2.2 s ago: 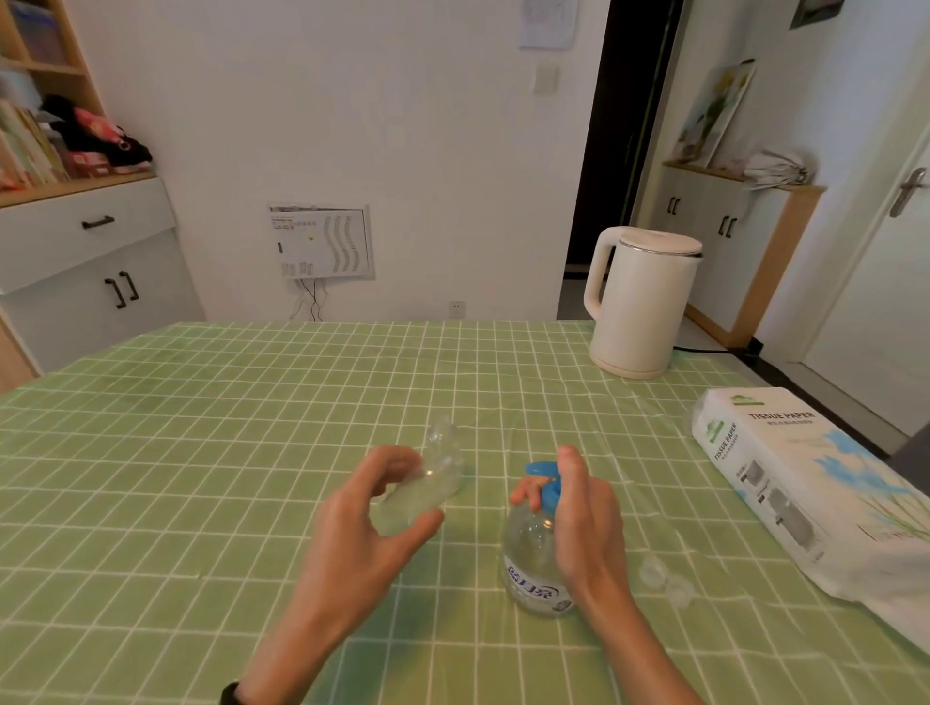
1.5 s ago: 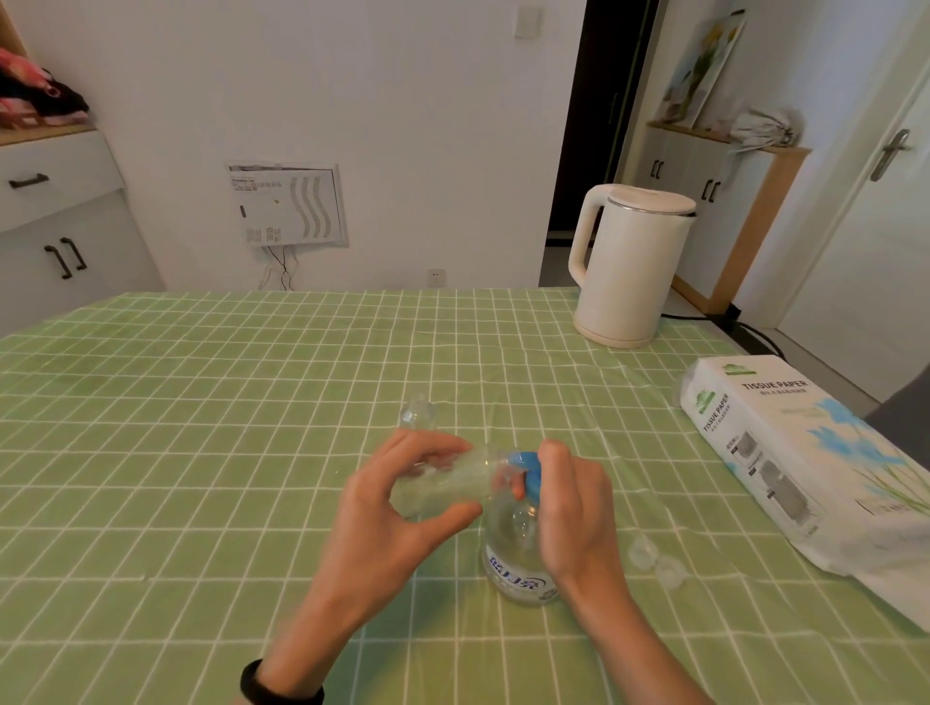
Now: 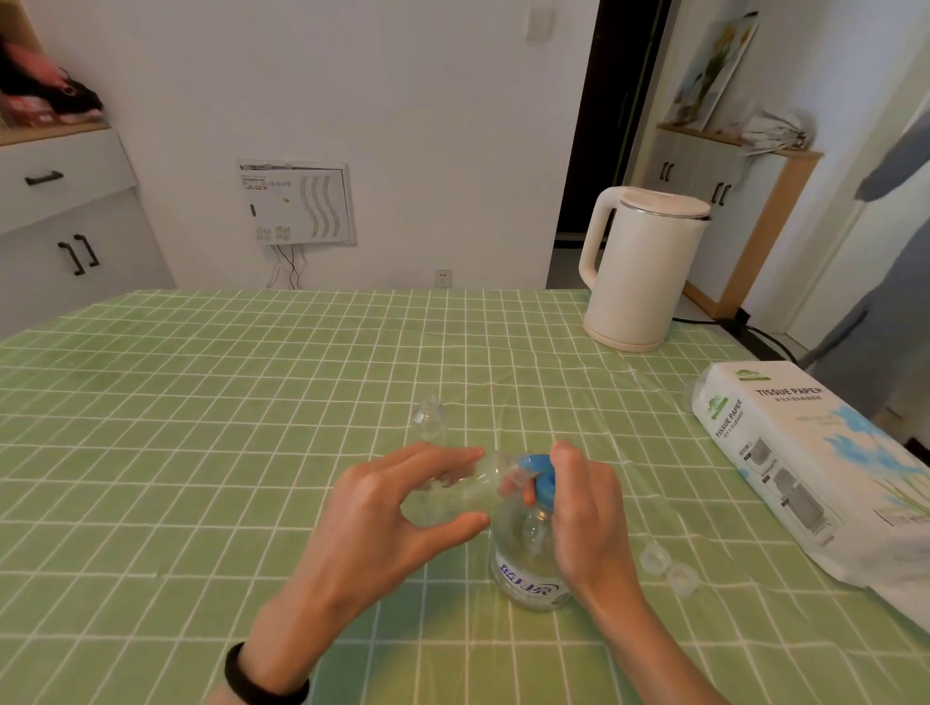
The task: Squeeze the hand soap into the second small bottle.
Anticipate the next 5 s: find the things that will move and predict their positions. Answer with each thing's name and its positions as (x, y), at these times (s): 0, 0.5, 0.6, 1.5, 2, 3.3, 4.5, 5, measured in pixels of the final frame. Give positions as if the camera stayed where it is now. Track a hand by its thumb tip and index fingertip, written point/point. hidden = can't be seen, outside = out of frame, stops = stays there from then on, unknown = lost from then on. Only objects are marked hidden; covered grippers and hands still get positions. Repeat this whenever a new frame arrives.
right hand: (561, 449)/(525, 505) (558, 444)/(517, 509) (562, 438)/(523, 513) (566, 437)/(515, 506) (563, 447)/(518, 503) (547, 385)/(538, 424) (523, 382)/(508, 441) (524, 381)/(517, 438)

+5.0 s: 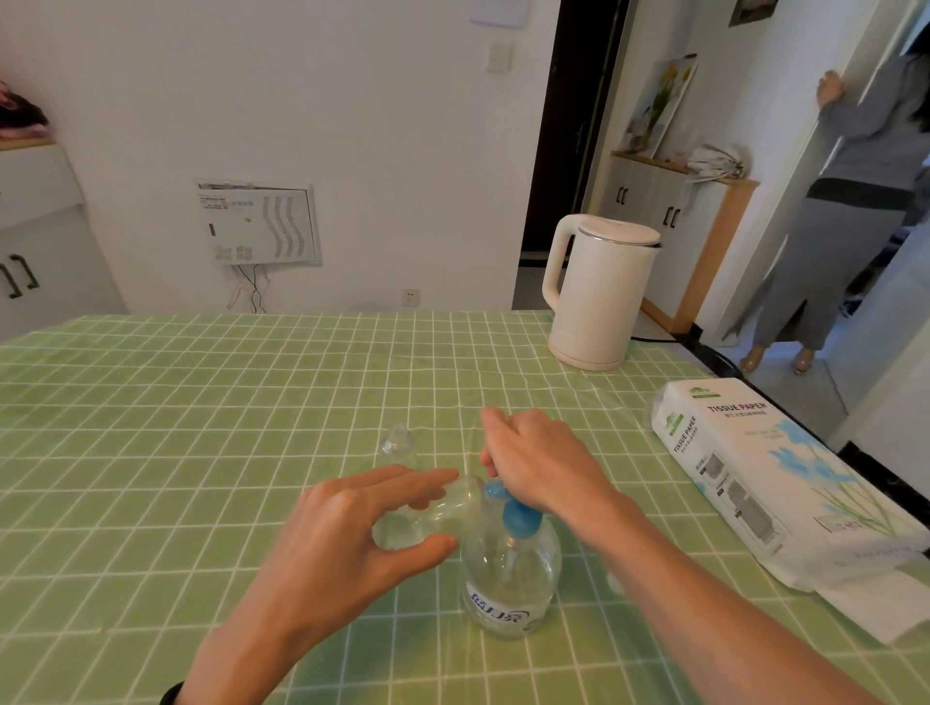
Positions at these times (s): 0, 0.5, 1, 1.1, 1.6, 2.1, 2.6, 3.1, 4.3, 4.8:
right hand: (491, 407)/(486, 463) (493, 410)/(489, 465) (491, 416)/(487, 467) (486, 408)/(484, 463) (489, 411)/(491, 468) (491, 412)/(487, 466) (491, 429)/(495, 476) (491, 424)/(509, 472) (494, 421)/(503, 466) (491, 412)/(502, 469)

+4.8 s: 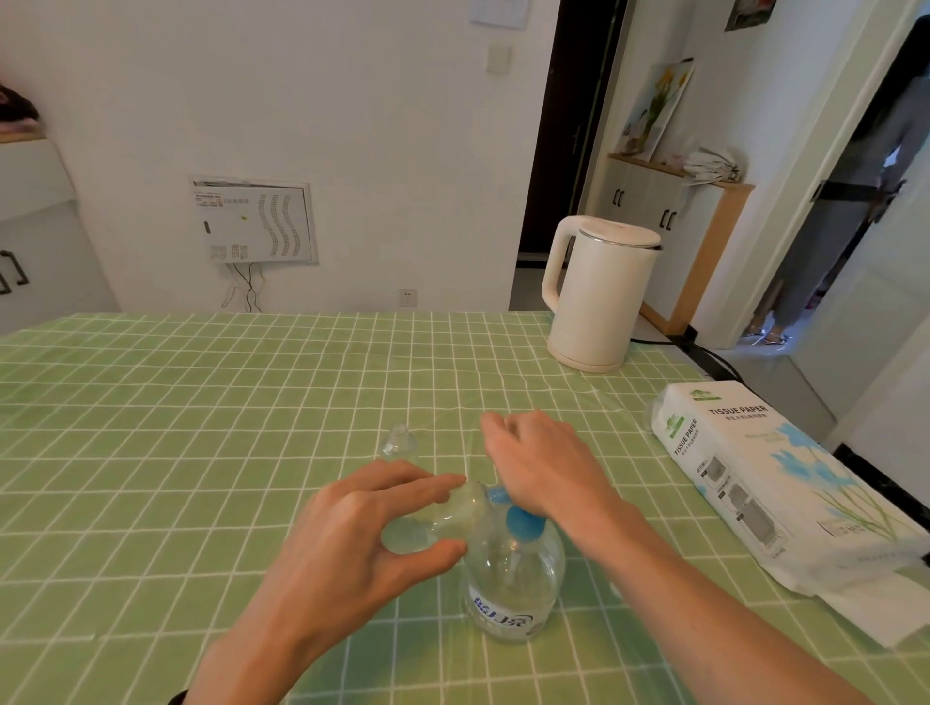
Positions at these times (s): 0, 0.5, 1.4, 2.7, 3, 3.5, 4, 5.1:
right hand: (494, 414)/(505, 473) (488, 417)/(508, 462) (491, 437)/(498, 483) (487, 437)/(503, 475) (490, 433)/(508, 475) (489, 430)/(507, 472) (489, 381)/(495, 429) (483, 435)/(495, 467)

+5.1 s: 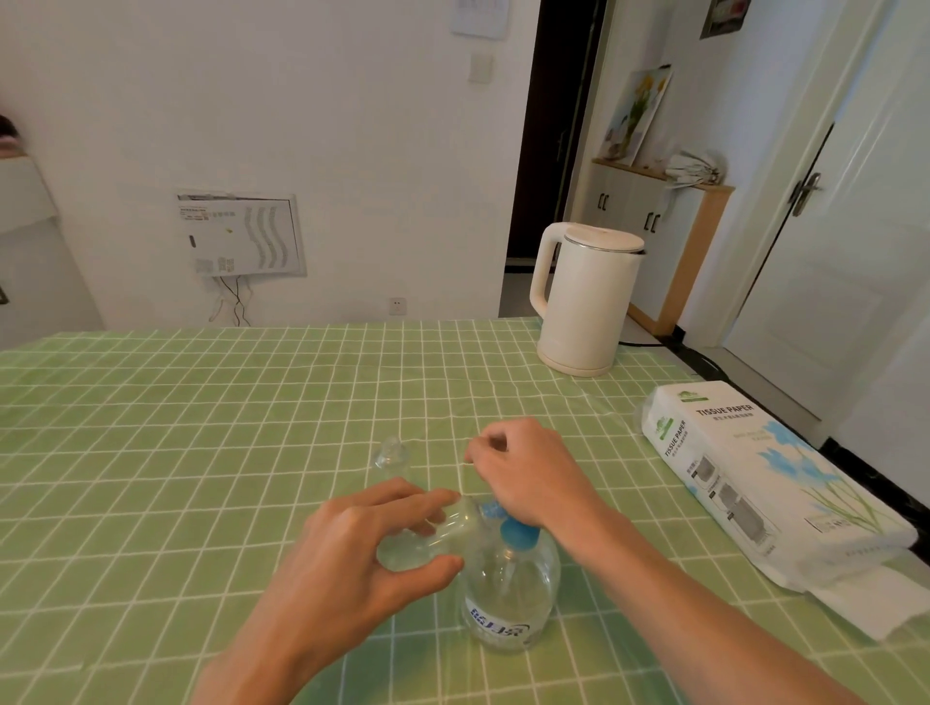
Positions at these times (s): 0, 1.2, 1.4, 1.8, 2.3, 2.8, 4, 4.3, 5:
right hand: (475, 444)/(488, 475) (469, 453)/(473, 492) (471, 436)/(479, 475) (470, 454)/(476, 487) (467, 466)/(465, 492) (470, 459)/(474, 485) (475, 437)/(458, 502) (477, 426)/(456, 483) (474, 435)/(465, 486)

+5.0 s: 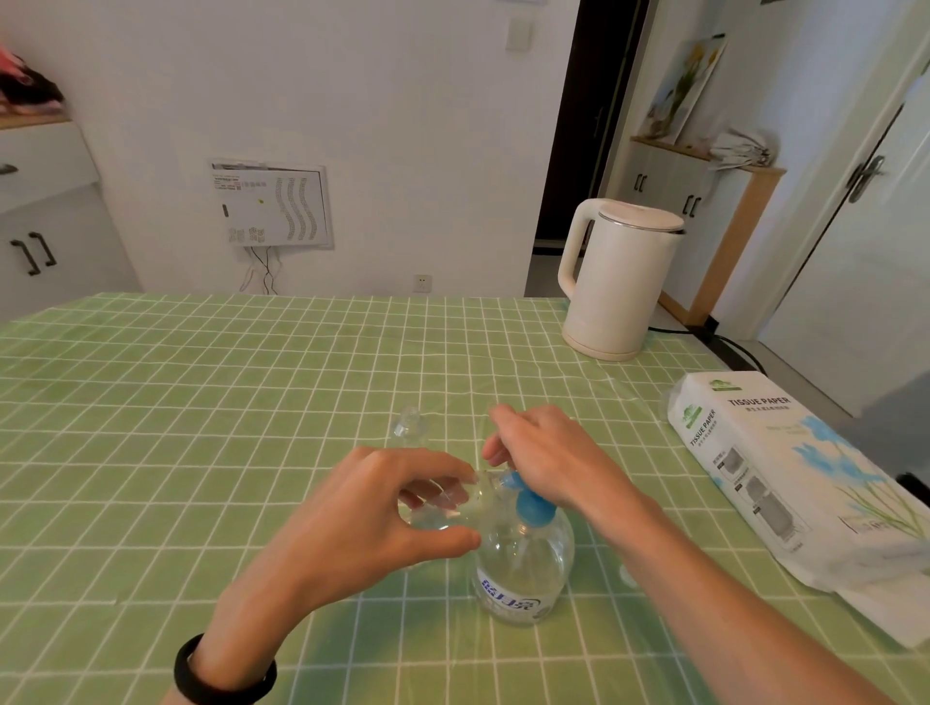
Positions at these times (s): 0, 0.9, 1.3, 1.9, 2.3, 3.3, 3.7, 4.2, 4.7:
left hand: (484, 539)/(484, 476) (488, 543)/(489, 489) (488, 542)/(493, 484) (483, 536)/(490, 493) (502, 538)/(497, 480) (501, 544)/(500, 482) (501, 545)/(496, 484) (491, 531)/(500, 480) (500, 531)/(496, 485)
right hand: (494, 410)/(483, 460) (489, 419)/(502, 473) (490, 429)/(501, 477) (487, 429)/(503, 470) (488, 430)/(495, 476) (486, 423)/(503, 472) (488, 429)/(499, 468) (485, 426)/(490, 465) (488, 435)/(491, 478)

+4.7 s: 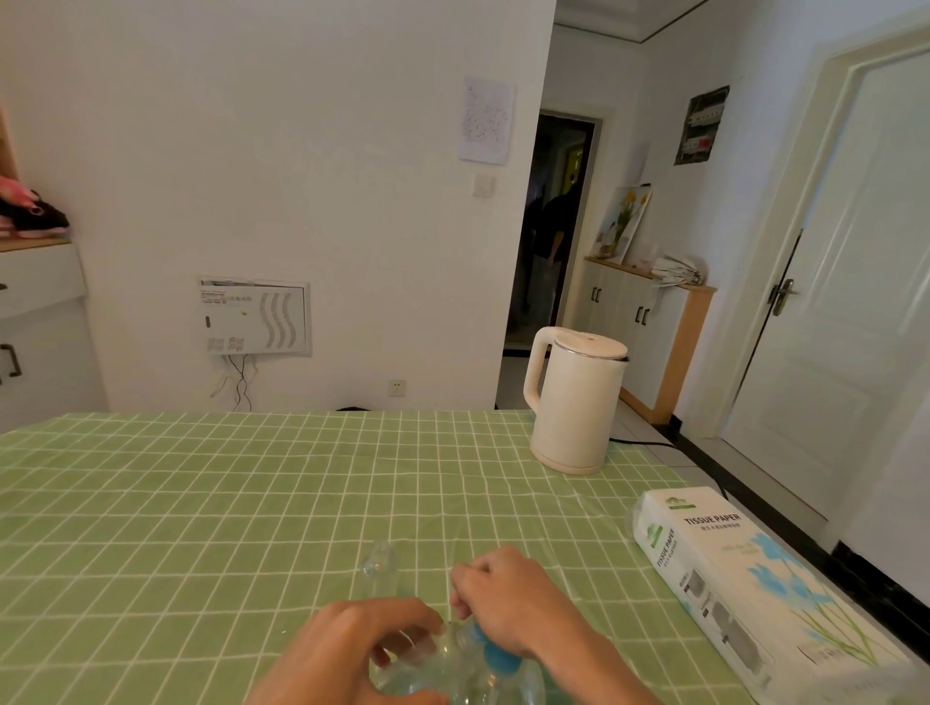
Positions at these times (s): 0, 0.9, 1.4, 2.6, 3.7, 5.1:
left hand: (467, 686)/(463, 630) (454, 695)/(453, 639) (454, 695)/(451, 633) (452, 701)/(450, 639) stops

